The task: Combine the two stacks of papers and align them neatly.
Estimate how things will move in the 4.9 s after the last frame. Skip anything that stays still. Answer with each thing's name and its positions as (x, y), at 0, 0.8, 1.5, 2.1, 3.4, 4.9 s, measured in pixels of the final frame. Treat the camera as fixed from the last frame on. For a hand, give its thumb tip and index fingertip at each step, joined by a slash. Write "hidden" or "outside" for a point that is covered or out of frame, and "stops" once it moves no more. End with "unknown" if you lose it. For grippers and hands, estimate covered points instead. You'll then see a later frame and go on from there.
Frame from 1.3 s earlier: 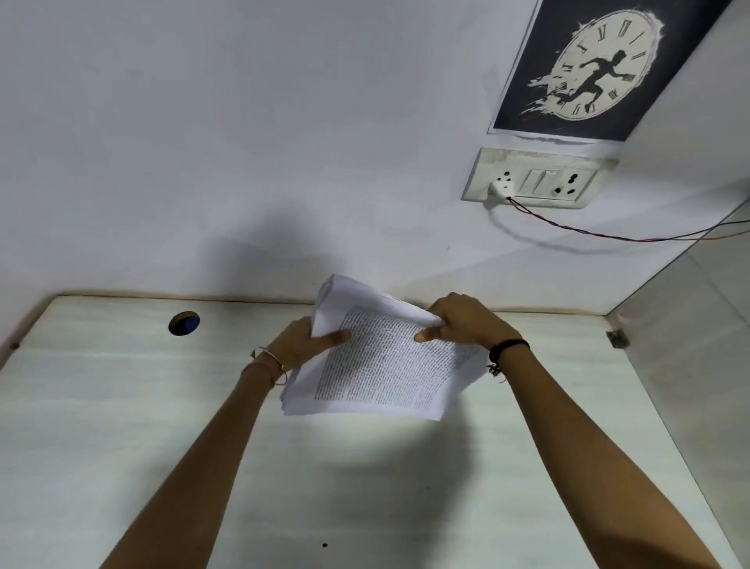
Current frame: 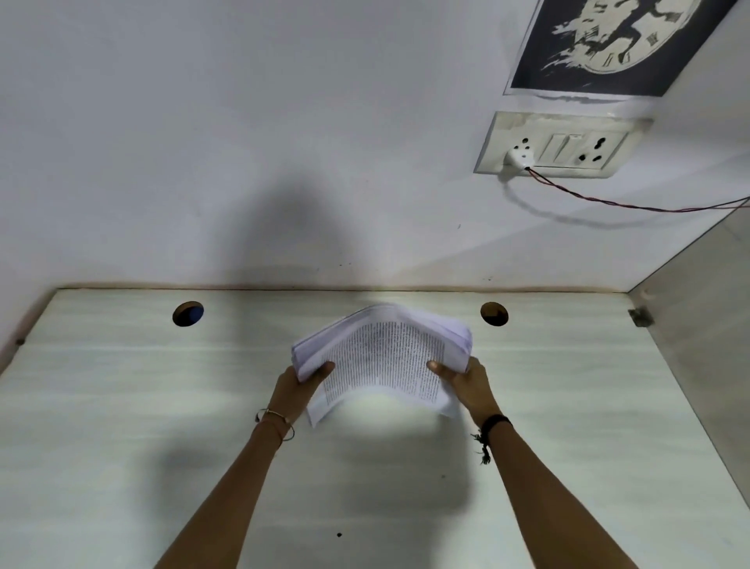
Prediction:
stack of printed papers: (382, 355) (378, 350) (387, 333) (382, 385) (374, 400) (375, 399)
left hand: (338, 367)/(324, 366) (349, 320)/(348, 318) (351, 338)/(353, 340) (331, 353)/(336, 363) (337, 406)/(322, 378) (365, 400)/(326, 376)
right hand: (429, 365)/(441, 372) (440, 276)/(445, 284) (412, 342)/(425, 358) (404, 358)/(417, 376) (420, 378)/(425, 378) (353, 382)/(334, 366)

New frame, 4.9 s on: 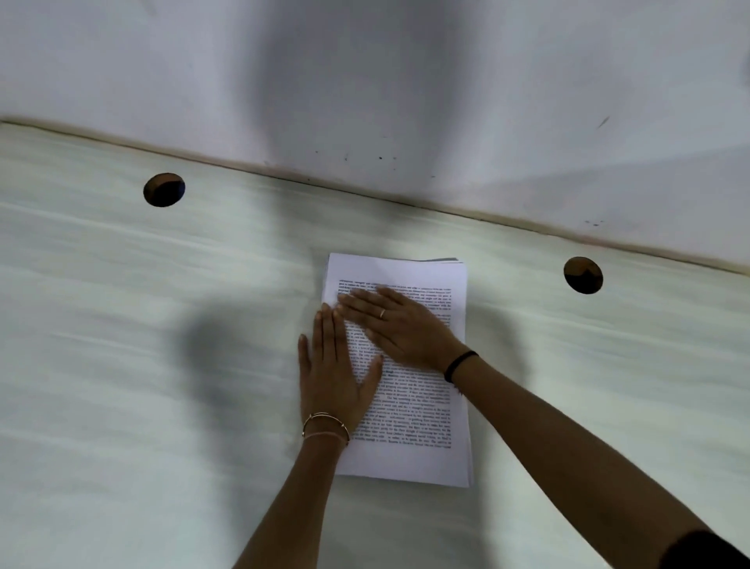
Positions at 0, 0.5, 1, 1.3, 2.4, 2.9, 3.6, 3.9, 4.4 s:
left hand: (379, 355)/(332, 313) (378, 352)/(330, 311) (379, 353)/(330, 310) (371, 351)/(331, 312) (358, 405)/(316, 361) (378, 390)/(359, 355) (338, 392)/(323, 352) (338, 392)/(324, 352) (324, 377)/(305, 339)
right hand: (367, 328)/(345, 302) (352, 281)/(344, 248) (430, 266)/(435, 235) (396, 363)/(416, 327) (428, 381)/(441, 344) (429, 381)/(441, 344) (369, 389)/(368, 348) (408, 362)/(422, 324) (462, 374)/(475, 346)

